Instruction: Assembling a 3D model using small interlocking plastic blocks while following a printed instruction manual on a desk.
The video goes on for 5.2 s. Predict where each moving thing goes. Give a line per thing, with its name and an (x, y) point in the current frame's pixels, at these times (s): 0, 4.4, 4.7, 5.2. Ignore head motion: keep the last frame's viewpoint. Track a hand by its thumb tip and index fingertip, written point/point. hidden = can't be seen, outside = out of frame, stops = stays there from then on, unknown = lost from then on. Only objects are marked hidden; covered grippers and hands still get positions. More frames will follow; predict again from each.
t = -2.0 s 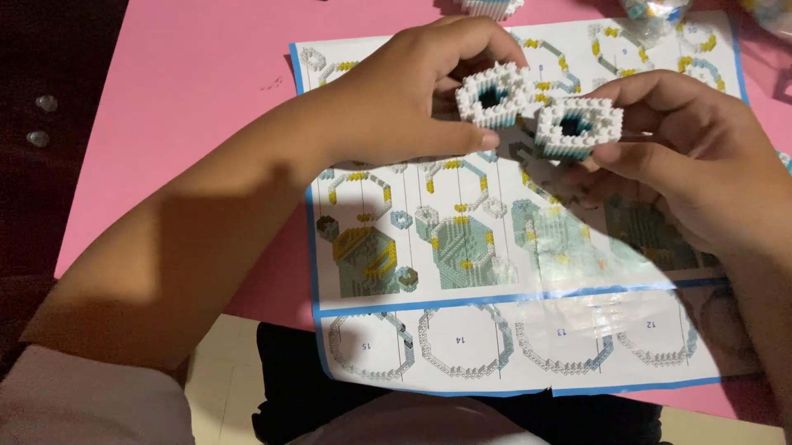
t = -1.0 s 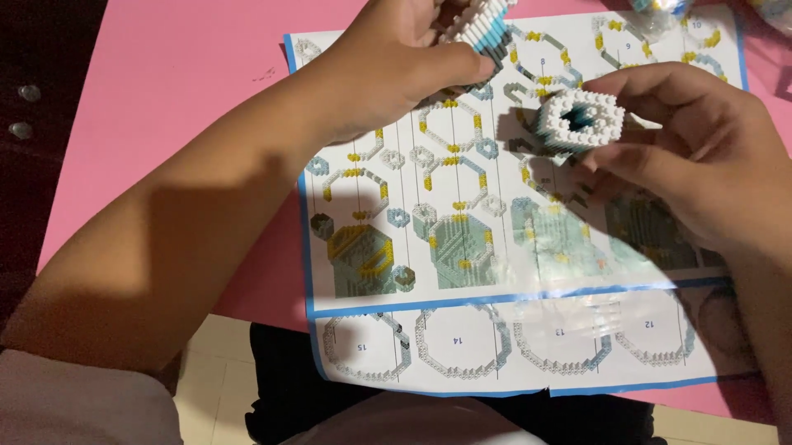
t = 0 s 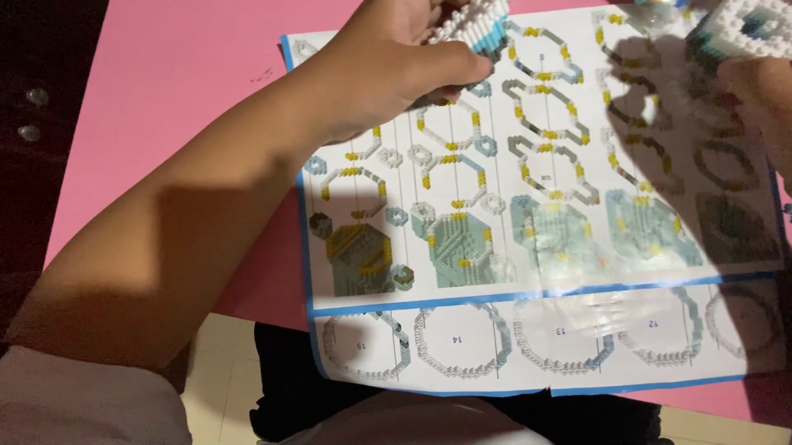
white, blue and gray block assembly: (471, 31) (398, 33) (449, 92) (434, 69)
white, blue and gray block assembly: (746, 33) (710, 38) stops
left hand: (481, 61)/outside (403, 76)/outside (433, 129)/(459, 11) (427, 99)/(445, 27)

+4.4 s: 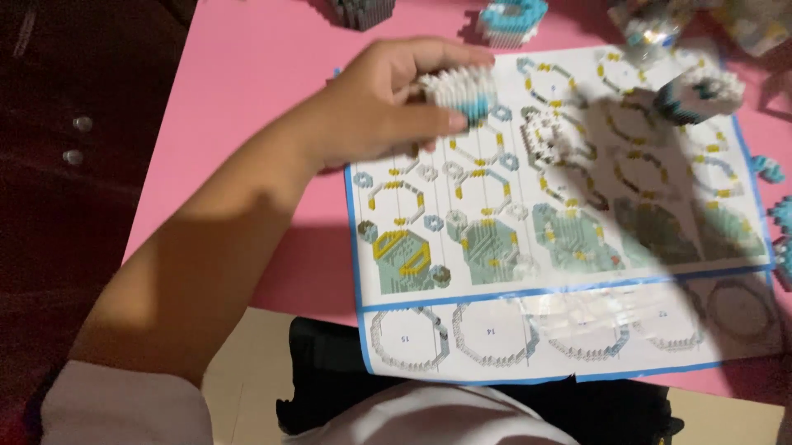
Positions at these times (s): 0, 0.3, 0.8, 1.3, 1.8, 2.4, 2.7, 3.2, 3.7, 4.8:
white, blue and gray block assembly: (455, 94) (500, 141) (489, 124) (467, 148) (494, 116) (499, 120) (478, 127) (474, 132) (471, 133) (468, 136)
left hand: (460, 127)/(487, 68) (488, 171)/(508, 80) (487, 149)/(495, 91) (479, 175)/(505, 127) (491, 141)/(497, 86) (497, 158)/(511, 74) (497, 163)/(490, 98) (483, 158)/(512, 116) (480, 145)/(478, 139) (476, 97)/(489, 119)

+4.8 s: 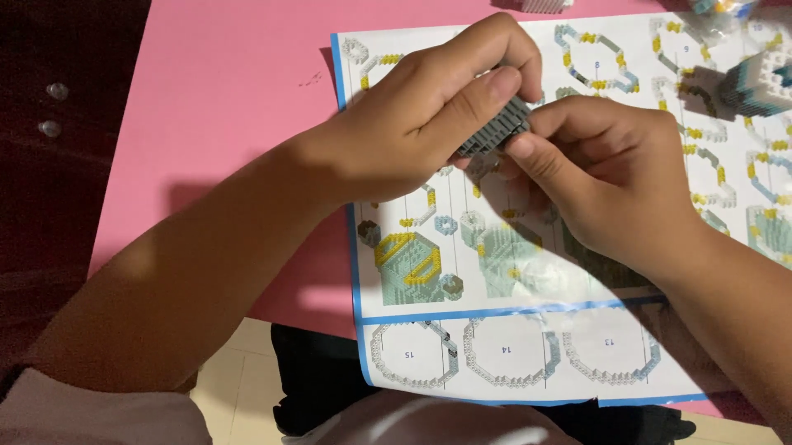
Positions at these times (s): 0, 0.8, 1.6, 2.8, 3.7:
white, blue and gray block assembly: (493, 124) (375, 63) (317, 79) hidden (499, 20)
printed instruction sheet: (569, 208) (569, 208) (569, 208) (396, 225) (469, 228)
small flat white and black block piece: hidden hidden (584, 101) outside (577, 137)
left hand: (514, 78)/(524, 105) (403, 90)/(423, 94) (365, 93)/(353, 103) outside outside/(551, 32)
right hand: (517, 143)/(516, 158) (772, 61)/(735, 82) (566, 119)/(625, 79) outside (562, 172)/(578, 109)

